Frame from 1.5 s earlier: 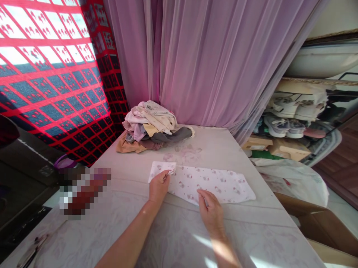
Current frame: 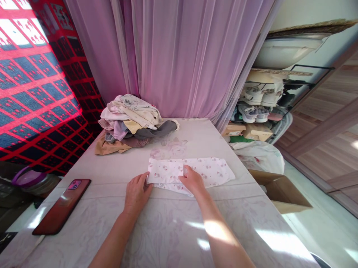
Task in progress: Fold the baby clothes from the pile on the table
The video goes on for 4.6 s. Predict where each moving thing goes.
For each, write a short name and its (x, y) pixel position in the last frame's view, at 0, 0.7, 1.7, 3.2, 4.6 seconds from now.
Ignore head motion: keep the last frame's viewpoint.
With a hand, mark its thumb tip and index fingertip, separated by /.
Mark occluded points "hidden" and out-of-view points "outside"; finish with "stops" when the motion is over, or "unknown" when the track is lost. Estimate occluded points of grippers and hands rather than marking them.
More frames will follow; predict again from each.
left hand: (149, 184)/(149, 173) (146, 185)/(153, 176) (145, 184)/(149, 181) (142, 185)/(148, 187) (133, 178)/(135, 175)
right hand: (181, 176)/(183, 169) (166, 161)/(163, 160) (148, 160)/(149, 161) (149, 165)/(148, 157) (139, 183)/(148, 167)

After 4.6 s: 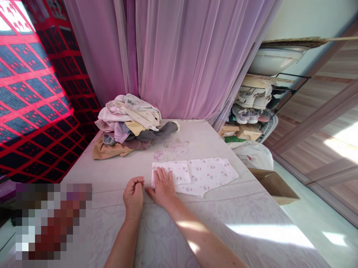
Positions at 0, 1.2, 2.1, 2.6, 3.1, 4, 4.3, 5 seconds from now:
white floral baby pants: (195, 175) hidden (183, 178) (194, 175) (196, 174) (192, 175) stops
left hand: (139, 183)/(141, 180) (137, 182)/(137, 180) (119, 176)/(123, 172) (153, 185)/(152, 173) (160, 192)/(159, 177) (156, 189)/(161, 188) (149, 184)/(153, 181) (147, 182)/(147, 185)

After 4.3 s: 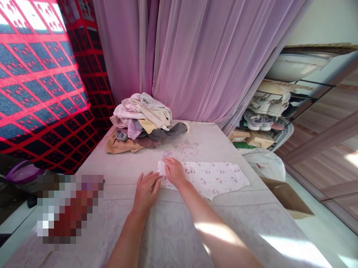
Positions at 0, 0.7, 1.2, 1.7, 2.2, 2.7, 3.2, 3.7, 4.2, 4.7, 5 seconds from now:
left hand: (159, 181)/(162, 178) (157, 179)/(156, 182) (158, 179)/(157, 180) (165, 186)/(167, 177) (165, 185)/(168, 185) (162, 188)/(165, 182) (163, 186)/(165, 181) (163, 189)/(166, 185) stops
right hand: (165, 167)/(161, 161) (178, 176)/(178, 168) (190, 172)/(190, 164) (193, 172)/(193, 162) (164, 173)/(160, 164) (170, 177)/(167, 171) (170, 180)/(167, 181) (172, 169)/(168, 167) (166, 166)/(167, 165) (166, 163)/(163, 157) (166, 162)/(165, 156)

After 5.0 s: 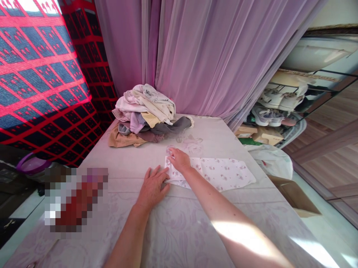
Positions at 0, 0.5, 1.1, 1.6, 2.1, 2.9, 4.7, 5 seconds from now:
white floral baby pants: (210, 173) (210, 173) (210, 173) (210, 173) (210, 173) (210, 173) (225, 172) (224, 171)
left hand: (166, 185)/(169, 181) (167, 184)/(172, 177) (166, 186)/(170, 181) (166, 183)/(170, 174) (166, 181)/(169, 174) (161, 176)/(163, 176) (155, 174)/(157, 174) (155, 174)/(158, 175)
right hand: (169, 157)/(168, 150) (170, 169)/(168, 154) (173, 159)/(173, 151) (178, 169)/(181, 159) (169, 172)/(167, 161) (172, 166)/(174, 156) (260, 177)/(254, 175) (247, 169)/(243, 161)

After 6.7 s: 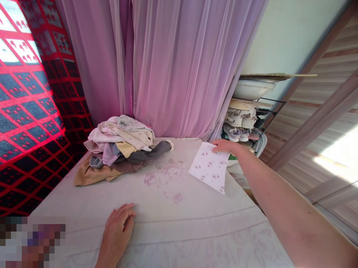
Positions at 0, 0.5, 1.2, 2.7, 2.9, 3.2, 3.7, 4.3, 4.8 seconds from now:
white floral baby pants: (210, 166) (199, 152) (204, 158) stops
white baby shirt with navy sleeves: (128, 123) (128, 123) (128, 123) (134, 121) (146, 147) (168, 194) (168, 194) (159, 195) (207, 208)
left hand: (129, 217)/(134, 218) (130, 219)/(132, 219) (131, 217)/(134, 217) (119, 211)/(122, 207) (119, 210)/(122, 206) (120, 210)/(124, 205) (122, 211)/(127, 206) (141, 213)/(139, 197) (178, 213)/(175, 195)
right hand: (214, 152)/(210, 150) (208, 160)/(202, 156) (203, 179)/(199, 175) (136, 118)/(135, 115) unknown

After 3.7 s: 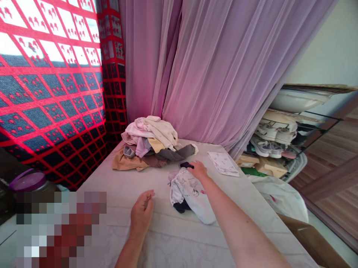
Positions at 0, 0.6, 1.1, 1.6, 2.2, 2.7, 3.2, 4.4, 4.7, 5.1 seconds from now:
white baby shirt with navy sleeves: (191, 194) (207, 190) (245, 215) (232, 142) (193, 188) (192, 201) (189, 199) (201, 176) (226, 177) (187, 202)
left hand: (150, 199)/(153, 196) (169, 206)/(166, 191) (203, 215)/(201, 197) (172, 142)/(171, 140) (138, 208)/(139, 208) (139, 209)/(145, 207) (160, 214)/(155, 200) (140, 160)/(136, 157) (144, 112)/(137, 105) (164, 166)/(160, 154)
right hand: (188, 165)/(189, 161) (265, 135)/(262, 138) (299, 149)/(289, 152) (286, 142)/(286, 142) (244, 203)/(239, 201) (236, 210)/(229, 210) (217, 189)/(213, 190) (253, 136)/(249, 136) (283, 138)/(278, 137) (225, 168)/(224, 161)

